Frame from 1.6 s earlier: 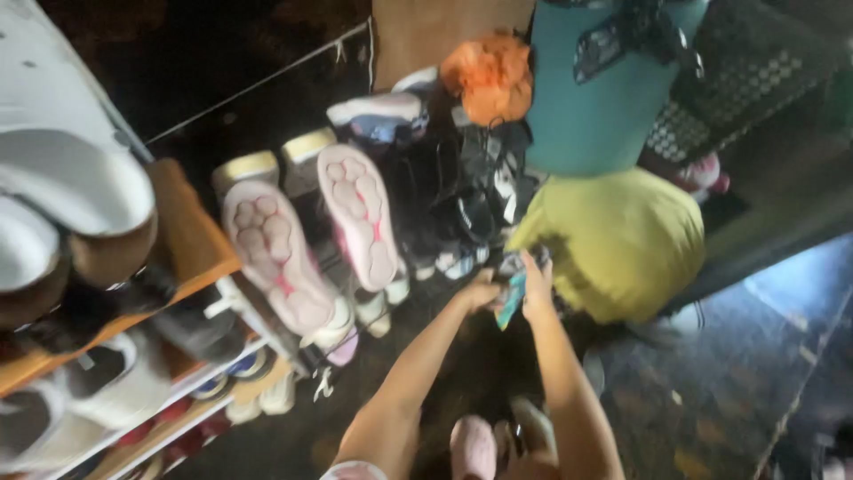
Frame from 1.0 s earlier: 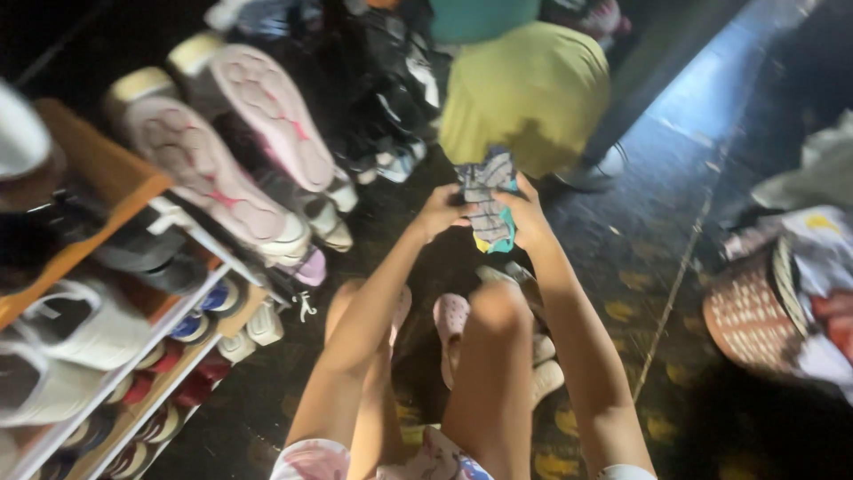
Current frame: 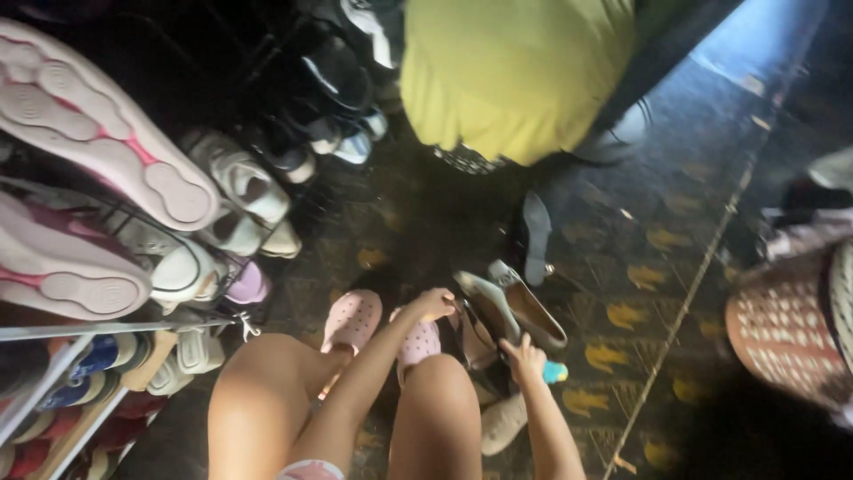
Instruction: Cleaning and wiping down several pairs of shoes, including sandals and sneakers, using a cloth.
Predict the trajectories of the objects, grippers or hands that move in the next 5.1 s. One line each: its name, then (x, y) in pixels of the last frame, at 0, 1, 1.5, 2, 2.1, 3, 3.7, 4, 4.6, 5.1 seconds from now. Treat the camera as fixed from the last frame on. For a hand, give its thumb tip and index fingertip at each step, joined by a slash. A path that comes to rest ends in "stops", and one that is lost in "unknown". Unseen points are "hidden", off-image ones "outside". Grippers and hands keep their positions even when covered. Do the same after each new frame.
grey, blue and teal cloth: (544, 369) (456, 286) (522, 185) (414, 162) (462, 162) (394, 157) (347, 248) (443, 197) (452, 208) (451, 192)
beige heeled shoe with buckle: (488, 307) (417, 208) (343, 206) (339, 259) (356, 246) (398, 238) (327, 152) (314, 168) (366, 189) (335, 217)
left hand: (454, 310)/(453, 295) (388, 167)/(411, 177) (365, 212)/(324, 155) (372, 279)/(355, 194) (376, 277)/(354, 194) (406, 201)/(414, 209) (300, 145)/(321, 135) (279, 141)/(300, 130) (316, 142)/(317, 147) (275, 147)/(333, 139)
right hand: (517, 354)/(501, 335) (469, 279)/(467, 242) (508, 196)/(541, 176) (412, 175)/(418, 142) (478, 143)/(481, 139) (399, 179)/(383, 137) (345, 228)/(355, 227) (503, 163)/(477, 160) (485, 166)/(458, 173) (492, 178)/(488, 166)

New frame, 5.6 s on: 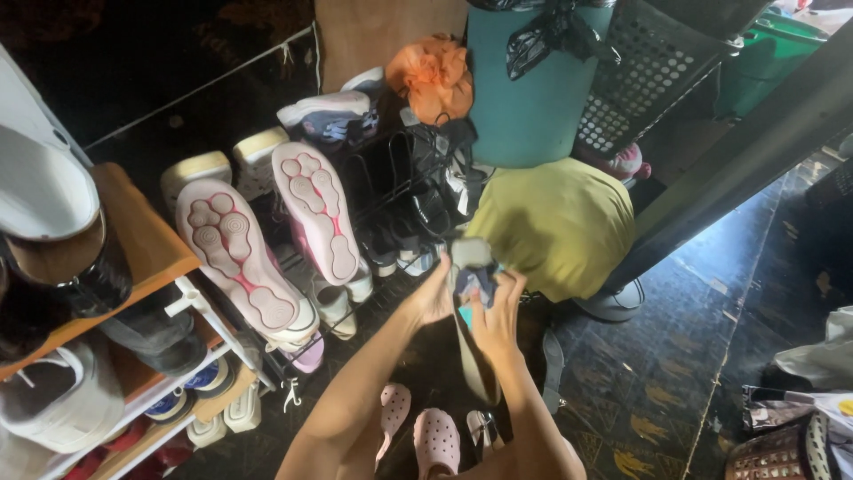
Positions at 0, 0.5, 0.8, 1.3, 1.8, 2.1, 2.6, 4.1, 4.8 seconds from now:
grey, blue and teal cloth: (475, 288) (535, 290) (463, 284) (452, 289) (452, 290) (444, 329) (469, 348) (485, 333) (521, 355)
beige heeled shoe with buckle: (473, 313) (473, 298) (468, 295) (451, 289) (457, 282) (438, 274) (434, 269) (406, 252) (464, 299)
left hand: (441, 250)/(484, 257) (437, 240)/(478, 250) (442, 244)/(472, 254) (444, 243)/(456, 248) (457, 255)/(451, 235) (432, 246)/(437, 225) (430, 246)/(428, 224) (357, 222)/(392, 211) (433, 281)/(420, 289)
right hand: (474, 291)/(492, 274) (549, 279)/(562, 278) (466, 309)/(462, 290) (460, 305)/(451, 280) (459, 305)/(448, 285) (445, 336)/(438, 319) (460, 327)/(449, 323) (484, 330)/(459, 299) (504, 348)/(503, 324)

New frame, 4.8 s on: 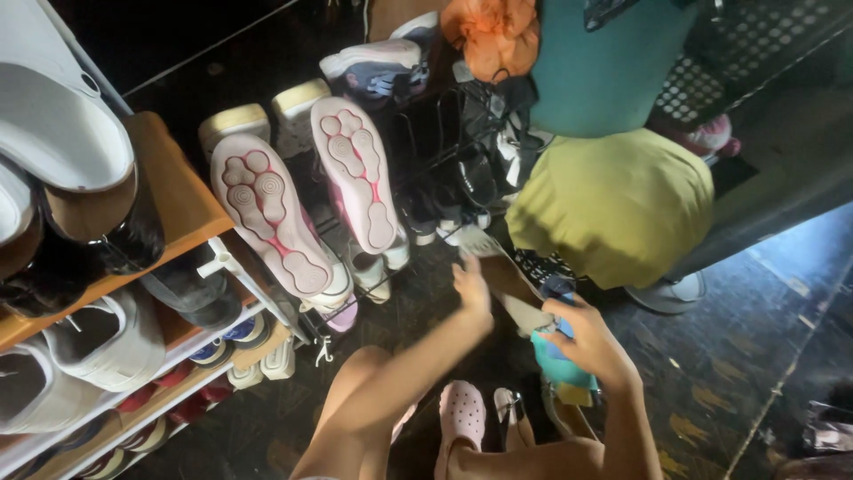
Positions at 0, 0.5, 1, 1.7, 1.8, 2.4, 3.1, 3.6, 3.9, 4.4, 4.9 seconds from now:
grey, blue and teal cloth: (560, 347) (501, 290) (452, 260) (462, 257) (471, 257) (454, 268) (553, 296) (585, 329) (572, 323) stops
beige heeled shoe with buckle: (504, 280) (468, 257) (442, 236) (445, 235) (443, 232) (445, 238) (515, 263) (580, 207) (571, 196) (589, 194) (597, 193)
left hand: (470, 254)/(456, 260) (540, 287)/(542, 279) (496, 267)/(506, 263) (501, 257)/(508, 253) (504, 255)/(510, 250) (510, 254)/(515, 249) (477, 206)/(481, 204) (561, 272)/(576, 265) (566, 276)/(575, 268) (572, 281)/(579, 279) (573, 277)/(596, 273)
right hand: (541, 337)/(543, 312) (498, 284)/(489, 271) (452, 247)/(449, 237) (464, 246)/(452, 224) (470, 242)/(459, 224) (447, 251)/(446, 232) (549, 262)/(542, 270) (603, 281)/(575, 277) (604, 271)/(570, 278) (604, 266)/(576, 258) (597, 278)/(577, 273)

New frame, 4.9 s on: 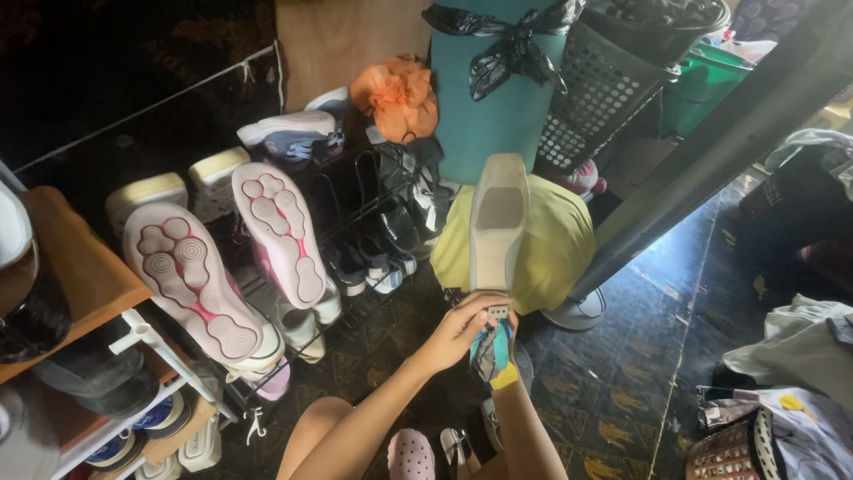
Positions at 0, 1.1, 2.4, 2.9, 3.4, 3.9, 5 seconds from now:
grey, blue and teal cloth: (493, 352) (458, 373) (470, 366) (445, 362) (397, 323) (397, 329) (384, 325)
beige heeled shoe with buckle: (497, 232) (464, 275) (422, 280) (412, 316) (374, 288) (368, 290) (377, 288)
left hand: (487, 310)/(506, 303) (460, 283)/(462, 277) (375, 268)/(397, 262) (473, 313)/(480, 307) (464, 307)/(467, 300) (449, 303)/(453, 296) (451, 307)/(454, 298)
right hand: (512, 308)/(494, 306) (467, 319)/(444, 327) (456, 327)/(473, 330) (431, 343)/(436, 327) (383, 307)/(386, 290) (377, 309)/(378, 293) (383, 299)/(390, 292)

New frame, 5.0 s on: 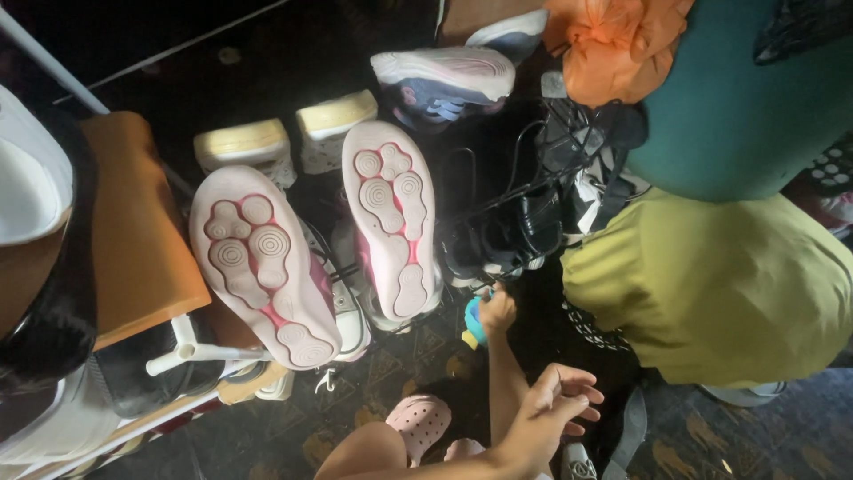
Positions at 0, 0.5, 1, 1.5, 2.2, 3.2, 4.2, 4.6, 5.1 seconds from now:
grey, blue and teal cloth: (475, 320) (493, 338) (593, 433) outside outside (709, 427) (618, 440) (565, 454) (684, 403)
beige heeled shoe with buckle: (577, 463) (577, 463) (577, 463) (563, 455) (584, 425) (606, 371) (577, 360) (553, 329) (548, 351)
left hand: (581, 399)/(588, 383) (591, 397)/(597, 382) (598, 398)/(603, 388) (645, 437)/(653, 422) (611, 413)/(601, 364) (623, 444)/(603, 338) (537, 332)/(593, 332) (510, 299)/(567, 304) (504, 303)/(589, 332)
right hand: (483, 290)/(493, 284) (486, 307)/(498, 274) (584, 389)/(583, 363) outside outside (673, 408)/(770, 377) (580, 447)/(587, 427) (533, 459)/(538, 443) (723, 442)/(731, 409)

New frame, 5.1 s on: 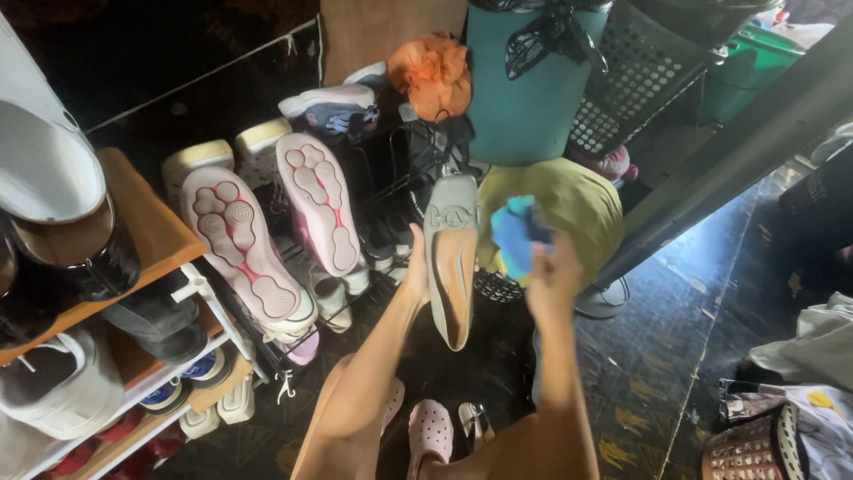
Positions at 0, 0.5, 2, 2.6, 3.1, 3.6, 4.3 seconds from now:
grey, blue and teal cloth: (518, 237) (473, 308) (518, 299) (544, 283) (537, 321) (460, 315) (460, 315)
beige heeled shoe with buckle: (452, 260) (413, 229) (490, 286) (480, 320) (458, 358) (429, 321) (405, 292)
left hand: (410, 226)/(470, 236) (363, 240)/(401, 213) (482, 260)/(511, 282) (489, 297)/(496, 331) (480, 329)/(462, 340) (448, 318)/(405, 328) (510, 294)/(504, 275)
right hand: (540, 247)/(543, 234) (501, 288)/(489, 278) (534, 295)/(541, 295) (567, 260)/(564, 269) (552, 290)/(560, 298) (446, 384)/(447, 330) (420, 302)/(426, 290)

